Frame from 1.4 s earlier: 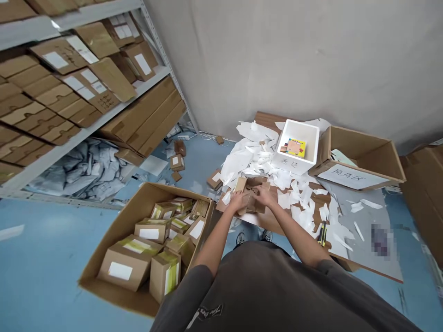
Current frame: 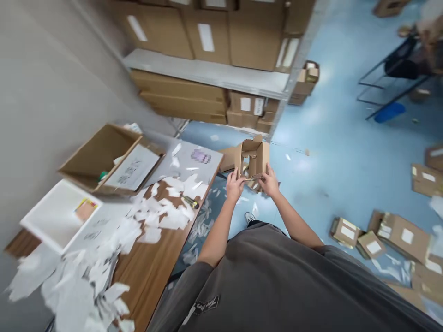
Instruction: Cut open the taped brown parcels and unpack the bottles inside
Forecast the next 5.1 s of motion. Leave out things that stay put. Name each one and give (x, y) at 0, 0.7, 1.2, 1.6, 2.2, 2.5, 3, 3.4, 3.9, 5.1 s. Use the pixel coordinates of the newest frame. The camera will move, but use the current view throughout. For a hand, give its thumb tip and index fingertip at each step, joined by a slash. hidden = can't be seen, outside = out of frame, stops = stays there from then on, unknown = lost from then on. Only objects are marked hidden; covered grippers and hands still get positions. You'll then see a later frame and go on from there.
small open empty cardboard box: (252, 159) (287, 185) hidden hidden hidden hidden hidden hidden hidden hidden
left hand: (246, 181)/(248, 179) (279, 175)/(280, 164) (214, 198)/(206, 189) (152, 321)/(131, 325) outside outside outside outside outside outside
right hand: (258, 180)/(258, 178) (297, 177)/(298, 169) (232, 181)/(227, 171) (154, 289)/(139, 285) outside outside outside outside outside outside

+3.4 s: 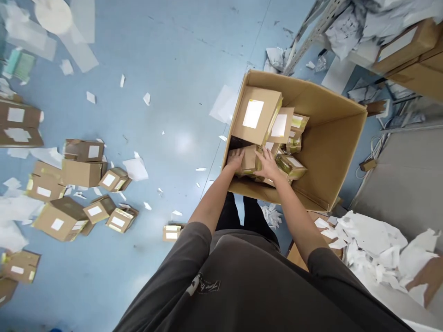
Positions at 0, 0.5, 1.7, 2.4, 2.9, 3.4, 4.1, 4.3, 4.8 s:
small brown parcel with yellow tape: (249, 160) (246, 168) (302, 212) (314, 294) (305, 290) (312, 295) (326, 317) (320, 312) (322, 317)
left hand: (243, 174)/(244, 149) (244, 182)/(247, 160) (272, 205)/(310, 197) (309, 278)/(324, 292) (299, 279)/(315, 283) (299, 282)/(307, 291) (328, 312)/(334, 315) (333, 315)/(337, 307) (316, 309)/(326, 309)
right hand: (252, 174)/(253, 151) (250, 184)/(245, 160) (290, 232)/(306, 214) (290, 289)/(312, 298) (286, 283)/(297, 292) unknown

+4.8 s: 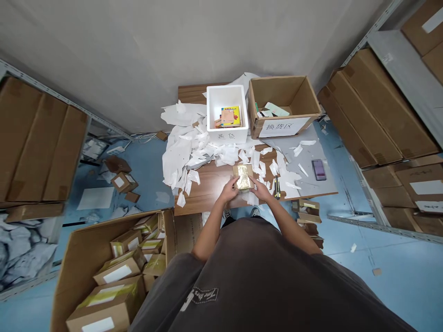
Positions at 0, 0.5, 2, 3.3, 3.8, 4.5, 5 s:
small brown parcel with yellow tape: (243, 178) (240, 182) (236, 180) (235, 183) stops
yellow and black utility knife: (277, 188) (277, 188) (277, 188) (275, 184) (244, 169) hidden hidden
left hand: (238, 189)/(238, 175) (236, 185)/(231, 172) (231, 180)/(225, 171) (231, 201)/(229, 173) (236, 200)/(232, 173) (232, 199)/(231, 173) (231, 200)/(231, 174)
right hand: (250, 188)/(248, 175) (248, 181)/(247, 168) (242, 177)/(241, 164) (273, 191)/(275, 183) (245, 176)/(246, 164) (232, 192)/(236, 178) (242, 212)/(240, 204)

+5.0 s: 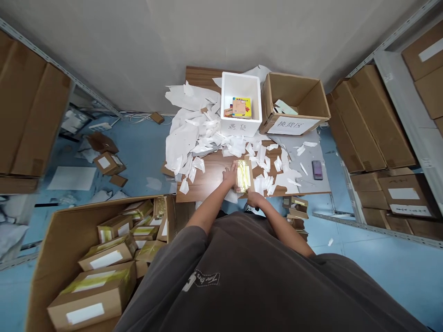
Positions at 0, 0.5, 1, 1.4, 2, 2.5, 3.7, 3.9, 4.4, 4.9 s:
yellow and black utility knife: hidden (259, 181) (260, 161) (262, 164) (264, 180) (264, 179) (264, 184) (261, 181) (271, 180) (260, 180)
left hand: (238, 191)/(239, 166) (239, 193)/(235, 165) (250, 185)/(244, 171) (244, 187)/(247, 177) (245, 187)/(248, 175) (246, 189)/(249, 173) (245, 177)/(242, 165) stops
right hand: (250, 203)/(247, 195) (252, 183)/(262, 174) (251, 170)/(260, 157) (255, 167)/(259, 163) (264, 179)/(261, 179) (265, 179)/(263, 180) (263, 187)/(260, 182) (260, 186)/(259, 181) (271, 185)/(272, 183) (257, 184)/(260, 183)

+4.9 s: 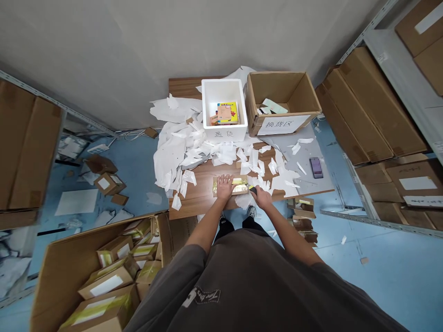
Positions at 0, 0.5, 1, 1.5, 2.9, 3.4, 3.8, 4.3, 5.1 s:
small brown parcel with yellow tape: (230, 186) (231, 187) (231, 186) (232, 185) (220, 188) stops
yellow and black utility knife: (252, 188) (252, 188) (259, 188) (252, 187) (233, 168) (243, 186) (242, 185) (244, 185) (238, 185)
left hand: (236, 184)/(234, 176) (237, 183)/(234, 175) (236, 182)/(233, 175) (235, 182)/(229, 175) (229, 193)/(226, 183) (222, 195)/(225, 185) (223, 196)/(225, 185) (229, 196)/(225, 184) (225, 199)/(224, 185)
right hand: (251, 192)/(254, 191) (253, 190)/(256, 189) (258, 191)/(262, 191) (249, 188)/(254, 187) (229, 173)/(235, 169) (244, 188)/(245, 191) (243, 189)/(245, 187) (243, 189)/(249, 188) (237, 189)/(241, 186)

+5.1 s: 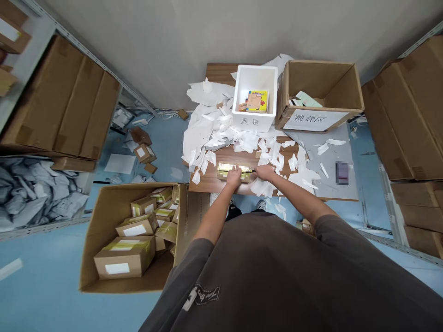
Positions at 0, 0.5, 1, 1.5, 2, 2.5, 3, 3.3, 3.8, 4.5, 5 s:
small brown parcel with yellow tape: (234, 173) (234, 174) (234, 173) (234, 173) (234, 173) (235, 173) (236, 174) (236, 174) (236, 174) (244, 169) (243, 170)
yellow and black utility knife: (254, 172) (255, 173) (255, 173) (257, 171) (263, 179) (257, 179) (252, 180) (259, 179) (257, 177) (259, 179) (264, 181)
right hand: (252, 175)/(257, 174) (253, 178)/(258, 180) (258, 181)/(259, 178) (261, 177)/(263, 176) (266, 185)/(267, 183) (260, 179)/(257, 185) (248, 181)/(254, 179) (258, 181)/(261, 180) (249, 173)/(253, 174) (252, 173)/(249, 170) (261, 174)/(259, 169)

